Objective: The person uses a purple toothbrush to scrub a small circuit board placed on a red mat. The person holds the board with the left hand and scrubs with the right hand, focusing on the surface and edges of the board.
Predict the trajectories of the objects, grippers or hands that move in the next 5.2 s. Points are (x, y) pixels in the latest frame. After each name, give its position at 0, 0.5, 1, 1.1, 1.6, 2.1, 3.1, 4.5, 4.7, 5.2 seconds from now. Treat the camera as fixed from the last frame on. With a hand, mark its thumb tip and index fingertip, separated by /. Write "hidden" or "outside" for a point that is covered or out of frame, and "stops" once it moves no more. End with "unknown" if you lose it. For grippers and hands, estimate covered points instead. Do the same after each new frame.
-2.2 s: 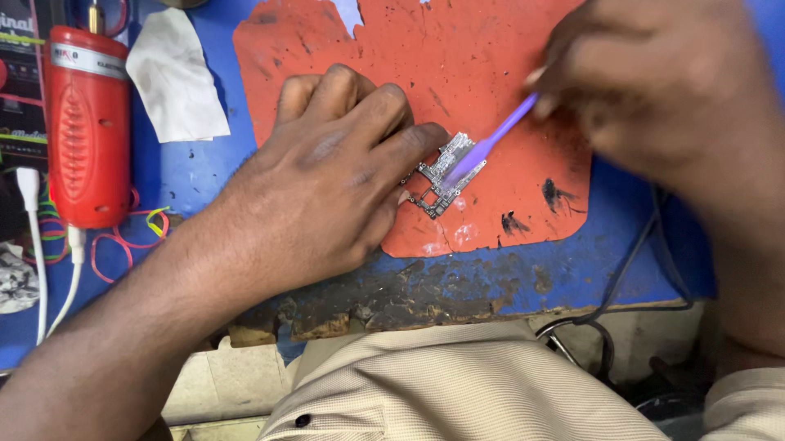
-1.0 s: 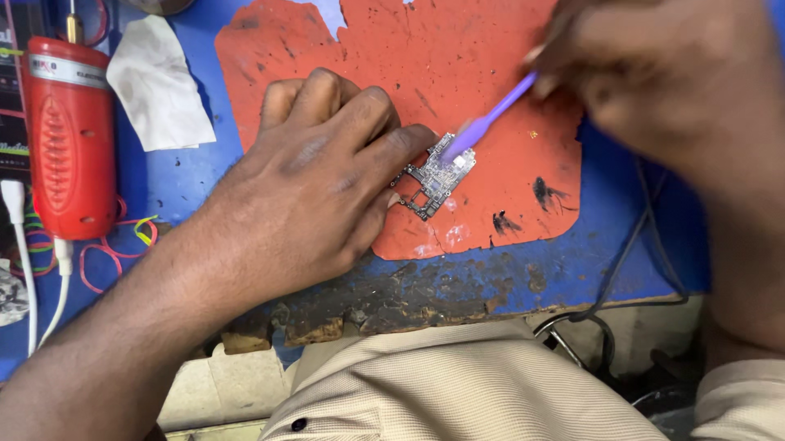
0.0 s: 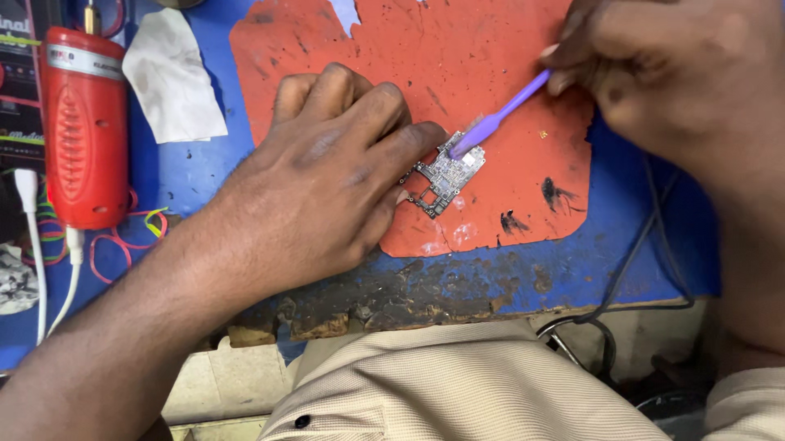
purple toothbrush: (518, 100) (494, 143) (514, 125) (488, 156) (525, 101) (481, 131) (499, 115) (517, 111) (515, 121) (492, 156)
right hand: (555, 97)/(533, 99) (564, 121)/(542, 118) (536, 97)/(530, 90) (546, 116)/(531, 121) (569, 68)/(548, 77) (572, 93)/(547, 100) (557, 90)/(535, 93) (553, 78)/(544, 89) (565, 113)/(558, 108) (561, 124)/(545, 125)

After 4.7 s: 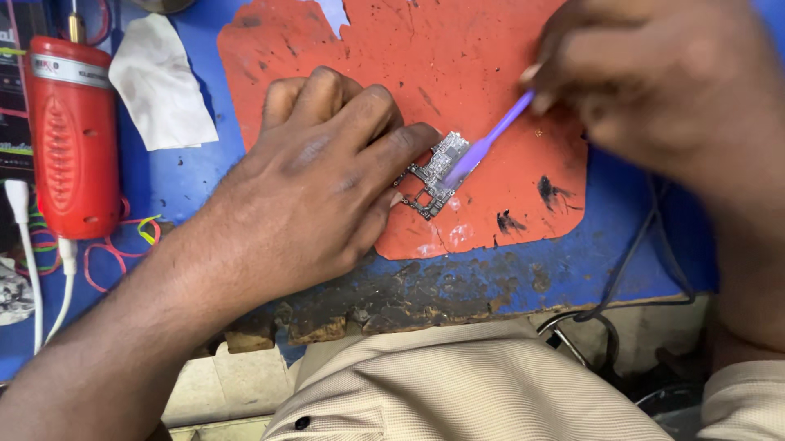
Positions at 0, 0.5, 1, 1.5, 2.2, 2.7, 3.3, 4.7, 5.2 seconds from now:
purple toothbrush: (509, 120) (487, 155) (510, 128) (527, 90) (526, 121) (502, 121) (458, 130) (513, 107) (495, 141)
small circuit board: (439, 175) (439, 179) (438, 177) (440, 174) (443, 191) (445, 182) (436, 175) (430, 169) (433, 166)
left hand: (384, 200)/(427, 136) (383, 198)/(426, 138) (382, 200)/(425, 137) (395, 205)/(430, 135) (392, 200)/(434, 130) (390, 187)/(425, 142) (390, 179)/(417, 131) (375, 170)/(414, 129) (380, 174)/(417, 126)
right hand: (559, 111)/(552, 107) (555, 122)/(539, 124) (533, 106)/(528, 109) (604, 38)/(575, 56) (567, 104)/(595, 85) (540, 74)/(526, 105) (527, 94)/(512, 109) (558, 88)/(547, 88) (566, 111)/(548, 121)

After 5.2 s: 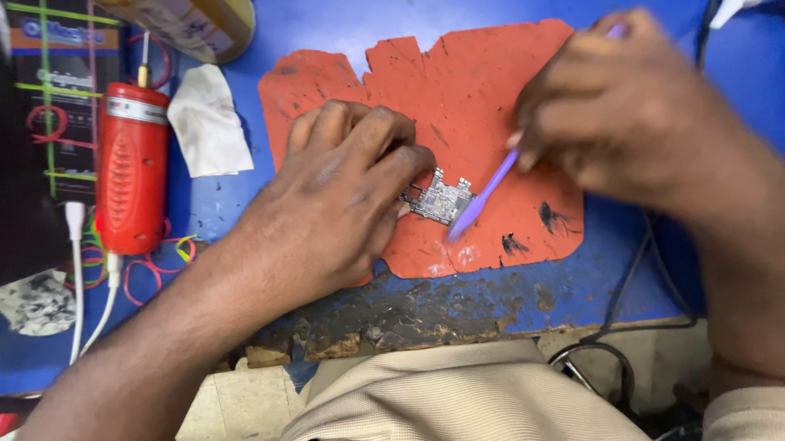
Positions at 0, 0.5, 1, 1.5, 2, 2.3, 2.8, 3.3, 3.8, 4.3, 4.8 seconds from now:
purple toothbrush: (498, 178) (494, 184) (508, 144) (477, 165) (463, 177) (468, 172) (501, 149) (482, 186) (491, 172) (512, 154) (489, 193)
right hand: (563, 150)/(546, 160) (563, 148)/(539, 153) (546, 136)/(540, 139) (566, 140)/(530, 144) (538, 137)/(493, 142) (548, 132)/(508, 145) (536, 121)/(519, 119) (570, 149)/(528, 154) (564, 144)/(524, 144) (572, 122)/(549, 126) (559, 152)/(527, 160)

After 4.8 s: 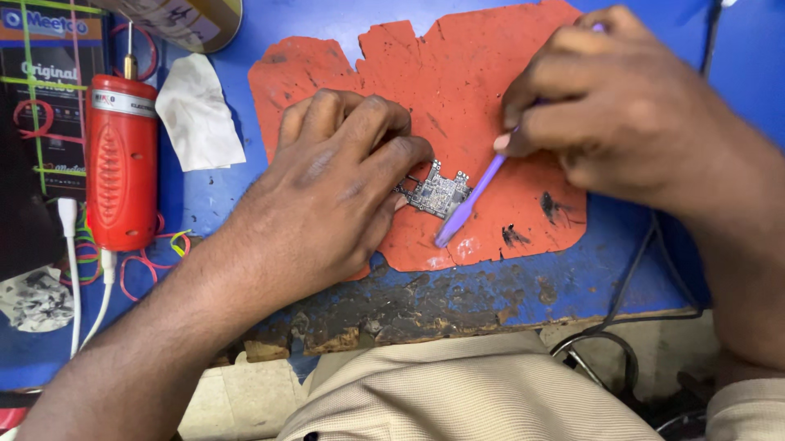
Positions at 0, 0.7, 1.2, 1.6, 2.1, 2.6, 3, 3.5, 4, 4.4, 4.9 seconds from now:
purple toothbrush: (487, 179) (504, 156) (470, 173) (467, 164) (459, 162) (484, 132) (469, 151) (484, 140) (466, 174) (500, 160) (463, 163)
left hand: (393, 200)/(422, 154) (390, 200)/(421, 151) (392, 203)/(421, 155) (393, 201)/(419, 154) (390, 205)/(418, 154) (390, 200)/(420, 155) (392, 202)/(420, 157) (385, 205)/(418, 156) (392, 206)/(417, 156) (409, 240)/(395, 168) (412, 247)/(391, 165)
right hand: (561, 133)/(526, 143) (553, 116)/(533, 114) (548, 126)/(521, 135) (545, 138)/(513, 135) (546, 125)/(516, 123) (519, 97)/(518, 94) (549, 122)/(519, 120) (532, 103)/(515, 111) (564, 137)/(526, 137) (577, 120)/(531, 117) (542, 124)/(504, 128)

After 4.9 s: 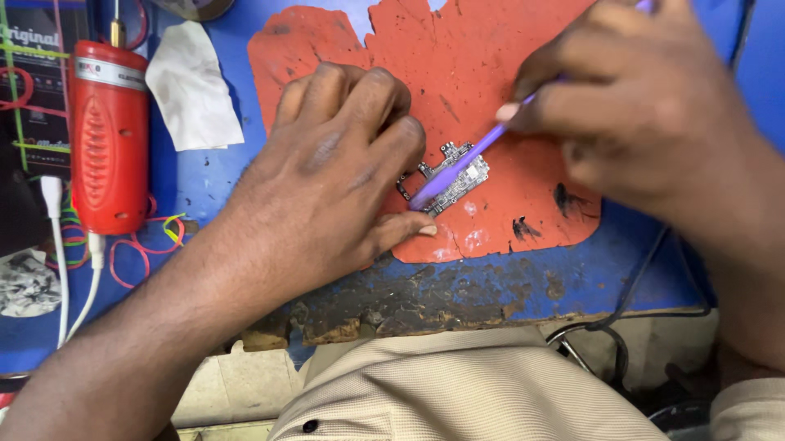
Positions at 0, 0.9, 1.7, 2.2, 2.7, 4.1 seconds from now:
purple toothbrush: (480, 147) (491, 127) (497, 126) (483, 149) (534, 121) (495, 152)
left hand: (422, 236)/(405, 147) (418, 232)/(402, 151) (417, 231)/(401, 149) (417, 229)/(404, 144) (394, 202)/(406, 152) (397, 191)/(403, 154)
right hand: (568, 107)/(528, 109) (572, 92)/(533, 90) (585, 87)/(542, 87) (595, 116)/(547, 121) (598, 87)/(561, 95) (584, 150)/(530, 124)

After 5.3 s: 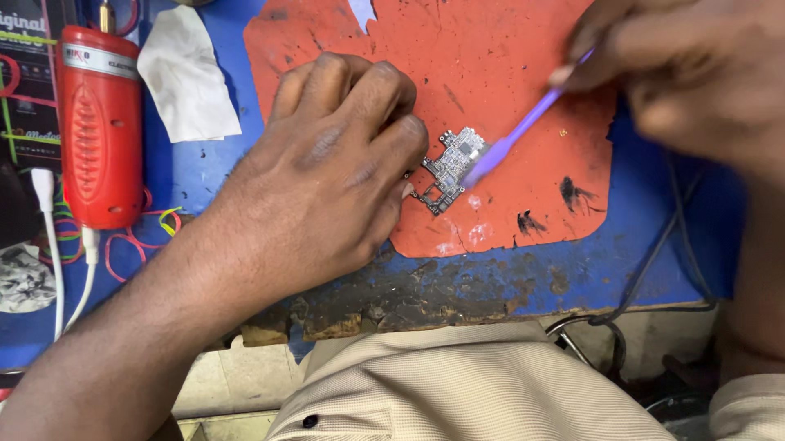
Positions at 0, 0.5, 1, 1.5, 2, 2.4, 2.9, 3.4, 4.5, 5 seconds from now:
purple toothbrush: (530, 120) (483, 144) (512, 102) (481, 138) (499, 135) (493, 142) (494, 133) (514, 118) (483, 144) (520, 123)
left hand: (393, 185)/(407, 148) (394, 188)/(401, 147) (392, 186)/(403, 150) (389, 178)/(397, 152) (384, 164)/(403, 135) (407, 200)/(409, 139) (398, 207)/(409, 144) (397, 200)/(417, 140) (399, 193)/(427, 142) (398, 197)/(426, 140)
right hand: (626, 103)/(555, 92) (592, 115)/(536, 112) (569, 104)/(533, 101) (588, 115)/(543, 107) (589, 123)/(545, 92) (594, 129)/(556, 110) (592, 115)/(549, 94) (612, 88)/(547, 81) (584, 131)/(535, 107) (595, 82)/(534, 85)

